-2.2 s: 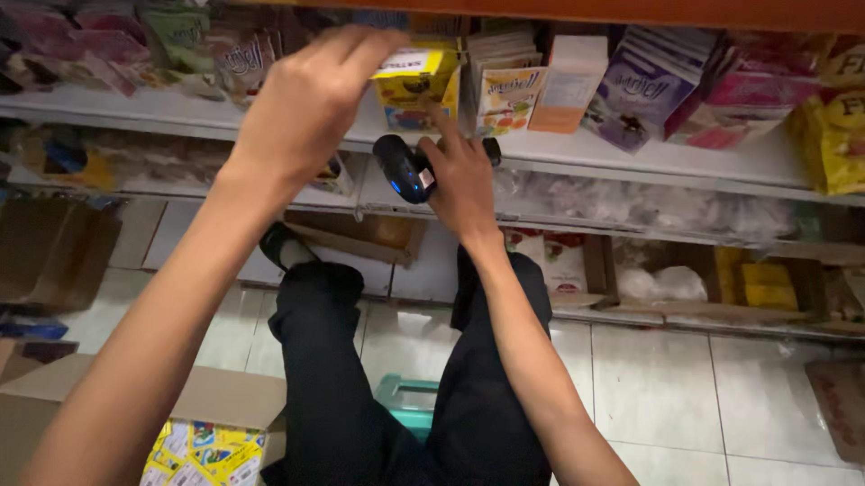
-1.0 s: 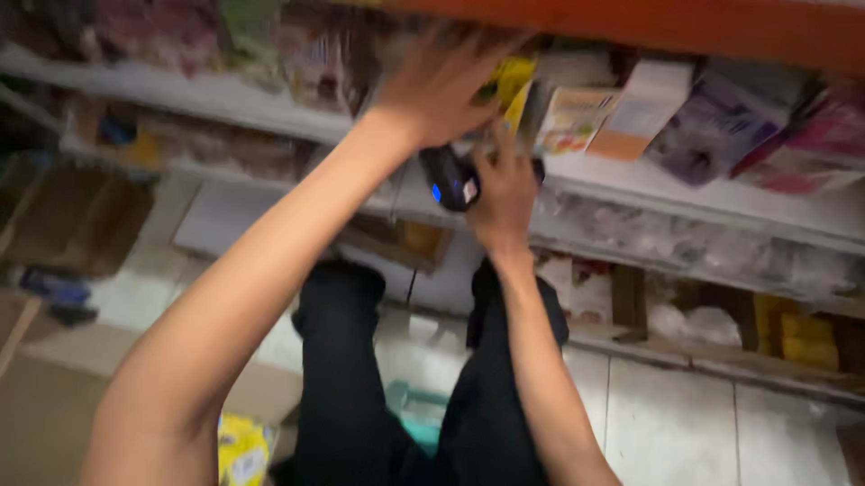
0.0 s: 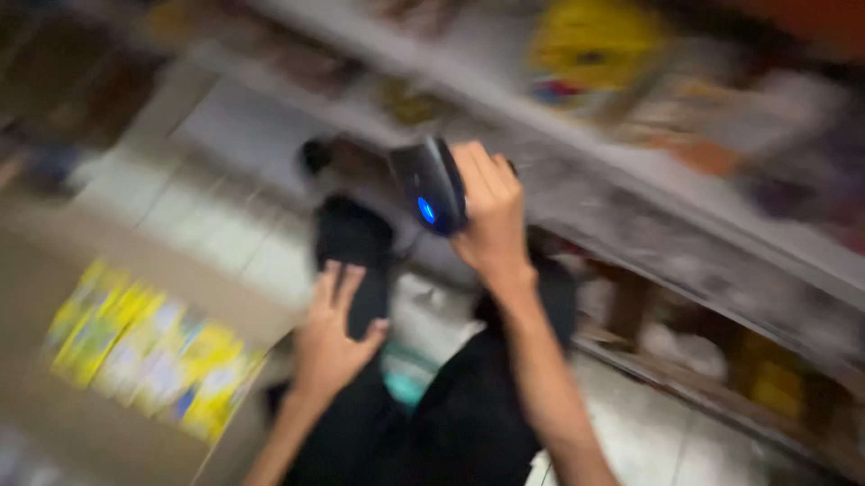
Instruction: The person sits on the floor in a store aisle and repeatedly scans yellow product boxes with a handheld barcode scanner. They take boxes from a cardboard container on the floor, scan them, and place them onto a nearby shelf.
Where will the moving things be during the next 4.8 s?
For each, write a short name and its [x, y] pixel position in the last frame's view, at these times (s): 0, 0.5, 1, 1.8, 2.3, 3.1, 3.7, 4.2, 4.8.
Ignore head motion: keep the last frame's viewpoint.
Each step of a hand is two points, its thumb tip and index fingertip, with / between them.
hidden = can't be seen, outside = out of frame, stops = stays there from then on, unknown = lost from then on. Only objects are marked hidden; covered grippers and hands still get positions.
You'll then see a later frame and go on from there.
black handheld barcode scanner: [435, 185] [306, 377] [285, 353] [280, 361] [289, 359] [459, 223] [553, 168] [592, 185] [586, 199]
yellow Satelit packet: hidden hidden hidden hidden [267, 341] [375, 243] [495, 188] [557, 212] [501, 193]
left hand: [380, 302]/[354, 247] [249, 307]/[245, 297] [275, 329]/[272, 308] [279, 344]/[277, 316] [275, 335]/[272, 318] [328, 227]/[338, 202] [450, 250]/[452, 230] [553, 252]/[575, 170] [458, 197]/[497, 177]
right hand: [441, 186]/[447, 153] [310, 397]/[295, 374] [277, 364]/[286, 374] [264, 376]/[276, 384] [276, 378]/[284, 384] [418, 259]/[428, 231] [537, 198]/[555, 181] [555, 207]/[563, 181] [549, 207]/[555, 212]

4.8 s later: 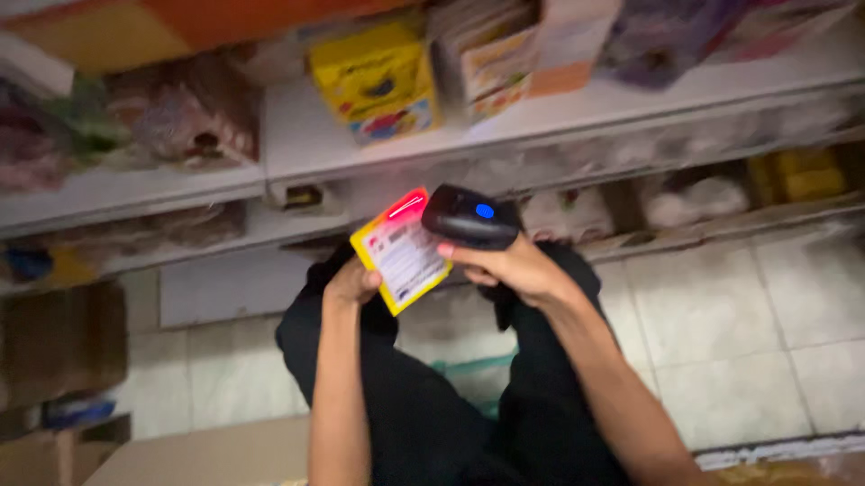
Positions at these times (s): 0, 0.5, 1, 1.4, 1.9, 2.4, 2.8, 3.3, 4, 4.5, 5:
black handheld barcode scanner: [470, 220] [394, 240] [409, 202] [448, 165] [388, 162] [409, 174] [411, 177] [415, 178] [432, 174] [449, 184] outside
yellow Satelit packet: [403, 250] [325, 239] [352, 239] [378, 205] [415, 73] [411, 53] [423, 78] [414, 44] hidden hidden hidden
left hand: [370, 273]/[404, 223] [277, 239]/[332, 209] [337, 211]/[351, 200] [358, 243]/[373, 210] [357, 99]/[383, 79] [348, 75]/[367, 32] [366, 89]/[393, 49] [412, 85]/outside [420, 63]/[376, 5] [394, 295]/[349, 266] outside/[285, 483]
right hand: [440, 250]/[452, 248] [369, 273]/[376, 272] [373, 240]/[384, 205] [406, 196]/[419, 185] [412, 177]/[400, 125] [434, 193]/[420, 160] [439, 197]/[422, 156] [448, 195]/[424, 147] [454, 185]/[432, 147] [430, 198]/[441, 134] outside

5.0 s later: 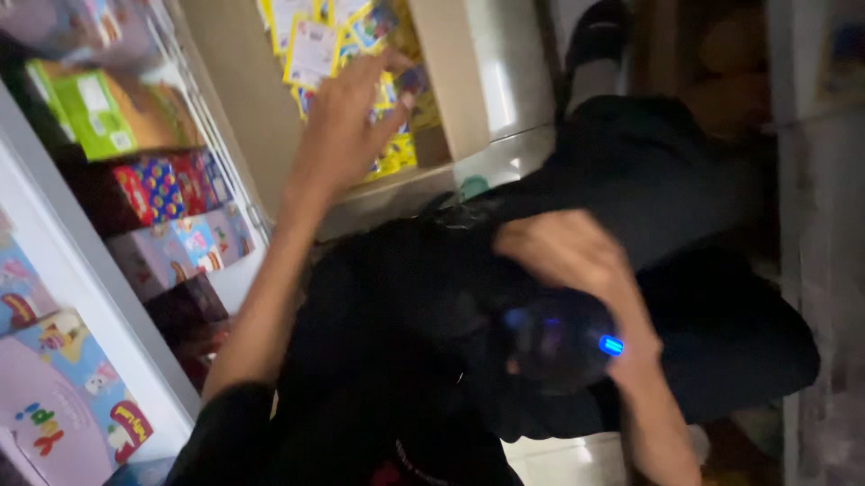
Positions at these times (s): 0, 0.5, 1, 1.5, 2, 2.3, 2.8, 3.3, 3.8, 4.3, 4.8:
black handheld barcode scanner: [561, 342] [444, 237] [536, 214] [494, 187] [484, 186] [482, 185] [517, 165] [716, 385] [848, 387] [827, 336] outside
yellow Satelit packet: hidden hidden [376, 142] [384, 102] [404, 123] [404, 123] hidden hidden hidden hidden hidden
yellow Satelit packet: hidden hidden hidden hidden hidden [357, 114] [406, 78] [610, 296] [779, 343] [735, 324] outside
left hand: [401, 106]/[396, 79] [368, 157]/[376, 132] [358, 133]/[358, 116] [349, 96]/[338, 56] [363, 131]/[366, 117] [353, 121]/[354, 107] [399, 85]/[403, 70] [615, 327]/[633, 283] [838, 321]/[835, 292] [777, 287]/[778, 262] outside
right hand: [497, 350]/[515, 242] [418, 279]/[441, 200] [509, 238]/[516, 222] [446, 202]/[444, 177] [433, 201]/[443, 174] [432, 205]/[445, 176] [465, 193]/[487, 132] [656, 320]/[683, 334] [794, 377]/outside [781, 331]/[791, 326] outside

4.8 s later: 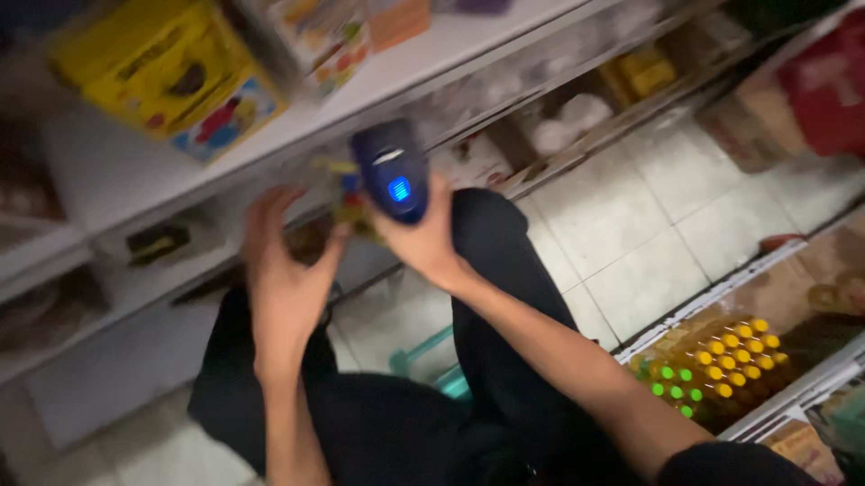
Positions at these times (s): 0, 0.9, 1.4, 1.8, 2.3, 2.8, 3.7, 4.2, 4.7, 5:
black handheld barcode scanner: [392, 171] [367, 177] [372, 170] [400, 151] [344, 173] [316, 158] [329, 155] [329, 141] [327, 126] [336, 127]
yellow Satelit packet: [351, 196] [308, 185] [304, 179] [317, 187] [233, 198] [291, 43] [299, 50] [329, 18] hidden hidden
left hand: [339, 229]/[297, 191] [295, 195]/[302, 173] [276, 186]/[286, 170] [345, 225]/[252, 162] [233, 204]/[209, 168] [257, 84]/[269, 31] [238, 70]/[261, 12] [275, 36]/outside unknown
right hand: [363, 195]/[381, 177] [347, 209]/[356, 215] [350, 196]/[358, 181] [357, 183]/[368, 168] [327, 189]/[339, 146] [357, 171]/[326, 129] [356, 158]/[330, 122] [347, 156]/[328, 116] [344, 138]/[316, 99] [347, 140]/[315, 97]

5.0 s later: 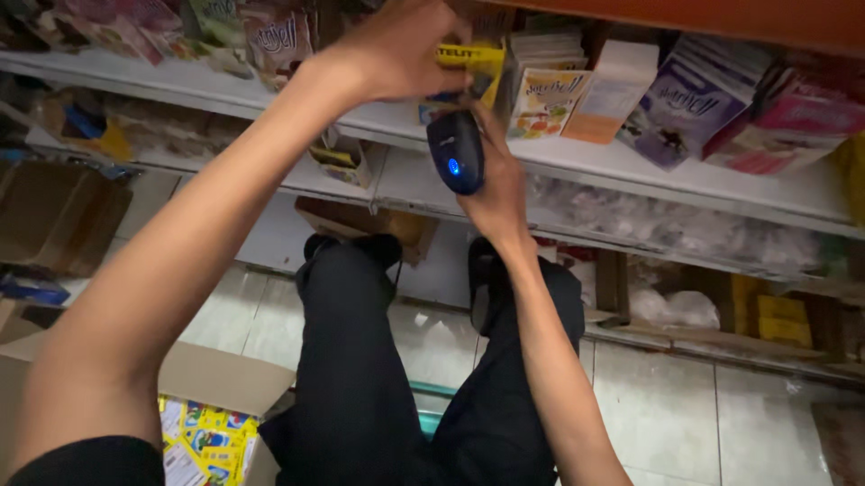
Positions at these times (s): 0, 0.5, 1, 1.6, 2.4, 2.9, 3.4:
black handheld barcode scanner: [457, 151] [456, 155] [462, 154] [351, 325] [337, 393] [343, 384] [457, 371]
yellow Satelit packet: hidden hidden hidden hidden [320, 398] [250, 429] [274, 339]
left hand: [451, 78]/[459, 46] [457, 93]/[494, 14] [444, 96]/[447, 12] [253, 400]/[236, 394] [328, 410]/[306, 400] [266, 441]/[252, 416] [274, 345]/[264, 352]
right hand: [459, 166]/[455, 119] [454, 164]/[455, 120] [453, 166]/[482, 97] [323, 357]/[317, 346] [326, 410]/[330, 416] [329, 403]/[338, 408] [443, 404]/[454, 370]

